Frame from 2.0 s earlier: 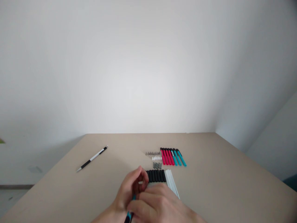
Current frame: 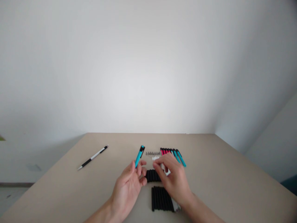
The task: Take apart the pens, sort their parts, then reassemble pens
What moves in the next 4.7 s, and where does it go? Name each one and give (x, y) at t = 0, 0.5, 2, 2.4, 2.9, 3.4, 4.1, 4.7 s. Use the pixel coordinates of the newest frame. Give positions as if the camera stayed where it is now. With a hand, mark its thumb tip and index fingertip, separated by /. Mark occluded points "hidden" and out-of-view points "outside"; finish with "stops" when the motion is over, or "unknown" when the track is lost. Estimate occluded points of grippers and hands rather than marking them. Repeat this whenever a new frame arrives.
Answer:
teal pen barrel with black clip: (140, 156) (136, 153) (141, 157) (141, 157) (141, 158) (142, 158) (142, 154) (151, 156)
left hand: (135, 162)/(137, 175) (131, 158)/(133, 167) (132, 159)/(134, 169) (133, 159)/(136, 167) (133, 159)/(138, 165) (134, 159)/(137, 164) (136, 158)/(138, 170) (145, 164)/(145, 173)
right hand: (157, 165)/(155, 169) (156, 157)/(153, 158) (156, 164)/(148, 159) (155, 167)/(148, 164) (155, 166)/(149, 165) (156, 165)/(150, 164) (152, 158)/(148, 159) (146, 159)/(145, 162)

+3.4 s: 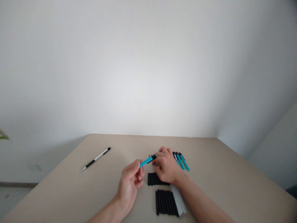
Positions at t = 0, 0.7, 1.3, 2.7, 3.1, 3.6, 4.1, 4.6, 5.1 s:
teal pen barrel with black clip: (148, 160) (150, 156) (162, 159) (189, 162) (189, 162) (190, 160) stops
white and black pen: (97, 159) (97, 159) (97, 159) (97, 159) (97, 159) (98, 158) (100, 158) (106, 156) (124, 149)
black rubber pen grip: (89, 165) (89, 165) (89, 165) (89, 165) (89, 165) (90, 165) (91, 163) (100, 155) (130, 161)
silver cone pen tip: (84, 169) (84, 169) (84, 169) (84, 169) (84, 169) (84, 170) (85, 166) (95, 155) hidden
left hand: (140, 161)/(144, 167) (142, 161)/(144, 172) (151, 167)/(151, 175) (151, 166)/(152, 178) (152, 167)/(152, 179) (114, 152)/(97, 152) (117, 155)/(108, 150) (120, 159)/(120, 160) (122, 153)/(123, 150)
right hand: (160, 168)/(155, 167) (158, 161)/(154, 161) (152, 162)/(151, 165) (188, 158)/(185, 160) (187, 158)/(185, 160) (188, 156)/(186, 160) (187, 156)/(185, 159) (188, 156)/(186, 160) (185, 153)/(183, 154)

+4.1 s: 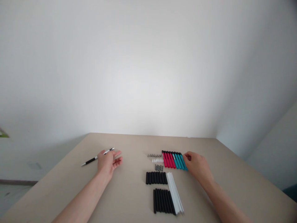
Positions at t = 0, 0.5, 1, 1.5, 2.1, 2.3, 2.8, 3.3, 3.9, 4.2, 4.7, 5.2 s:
white and black pen: (98, 157) (104, 155) (123, 149) (158, 166) (157, 169) (157, 170) (155, 169) (155, 171) (155, 170) (153, 168) stops
black rubber pen grip: (90, 162) (98, 155) (127, 160) (167, 167) (165, 169) (164, 171) (163, 170) (163, 172) (163, 170) (163, 168) (162, 167) (162, 165)
silver cone pen tip: (84, 165) (94, 154) hidden hidden hidden hidden hidden hidden hidden hidden hidden hidden
left hand: (116, 154)/(106, 150) (118, 158)/(118, 159) (120, 152)/(122, 150) (137, 165)/(141, 166) (140, 167)/(137, 174) (141, 167)/(133, 178) (143, 169)/(140, 171) (142, 169)/(132, 182) (142, 167)/(133, 182) (141, 165)/(135, 178) stops
right hand: (185, 156)/(183, 159) (185, 156)/(183, 159) (183, 153)/(181, 154) (166, 169)/(167, 173) (166, 168)/(173, 180) (165, 170)/(175, 179) (166, 168)/(174, 181) (164, 172)/(174, 181) (168, 167)/(171, 178) (168, 167)/(168, 173) (168, 167)/(167, 170) (168, 165)/(169, 173)

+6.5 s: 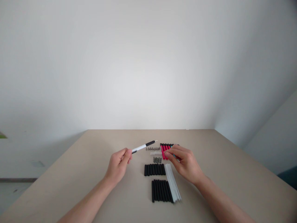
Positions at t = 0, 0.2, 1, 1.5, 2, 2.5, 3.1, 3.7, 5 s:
white and black pen: (142, 147) (138, 143) (134, 139) (134, 139) (133, 140) (133, 140) (134, 141) (136, 142) (150, 162)
black rubber pen grip: (151, 143) (146, 138) (141, 134) (140, 134) (140, 135) (140, 136) (141, 135) (144, 137) (159, 162)
left hand: (130, 151)/(129, 162) (128, 149)/(127, 159) (125, 144)/(125, 154) (125, 143)/(125, 153) (125, 144)/(124, 154) (125, 144)/(125, 154) (126, 144)/(125, 154) (129, 147)/(130, 155) (138, 160)/(129, 171)
right hand: (168, 153)/(166, 158) (169, 151)/(164, 152) (166, 146)/(164, 147) (144, 146)/(142, 148) (143, 149)/(141, 151) (144, 149)/(143, 151) (145, 148)/(143, 150) (144, 141)/(144, 143) (159, 161)/(165, 172)

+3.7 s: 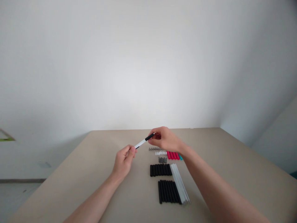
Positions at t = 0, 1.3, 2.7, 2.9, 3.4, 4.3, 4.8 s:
white and black pen: (142, 142) (157, 163) (149, 154) (148, 153) (167, 177) (178, 152) (176, 153)
black rubber pen grip: (150, 137) (166, 163) (171, 157) (168, 159) (159, 168) (146, 157) (146, 171)
left hand: (134, 148)/(135, 155) (145, 161)/(136, 172) (137, 153)/(130, 167) (136, 152)/(131, 168) (152, 168)/(152, 182) (147, 159)/(145, 163) (144, 166)/(148, 171)
right hand: (150, 142)/(149, 143) (166, 162)/(173, 173) (172, 154)/(169, 151) (171, 156)/(167, 154) (161, 167)/(162, 168) (170, 155)/(167, 157) (170, 156)/(167, 160)

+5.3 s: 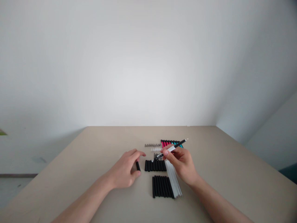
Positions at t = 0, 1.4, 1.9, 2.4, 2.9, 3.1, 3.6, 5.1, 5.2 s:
white and black pen: (171, 149) (164, 155) (157, 150) (152, 156) (150, 159) (149, 158) (149, 161) stops
black rubber pen grip: (138, 166) (145, 166) stops
left hand: (137, 173)/(146, 158) (148, 170)/(147, 165) (140, 156)/(139, 162) (141, 157)/(141, 158) (138, 155)/(131, 168) (138, 153)/(134, 164) (146, 162)/(146, 163) stops
right hand: (164, 151)/(162, 156) (157, 159)/(155, 158) (168, 147)/(169, 159) (162, 153)/(166, 168) (160, 158)/(167, 170) (160, 159)/(167, 170) (157, 161)/(163, 172) (158, 160)/(161, 167) (158, 160)/(159, 164)

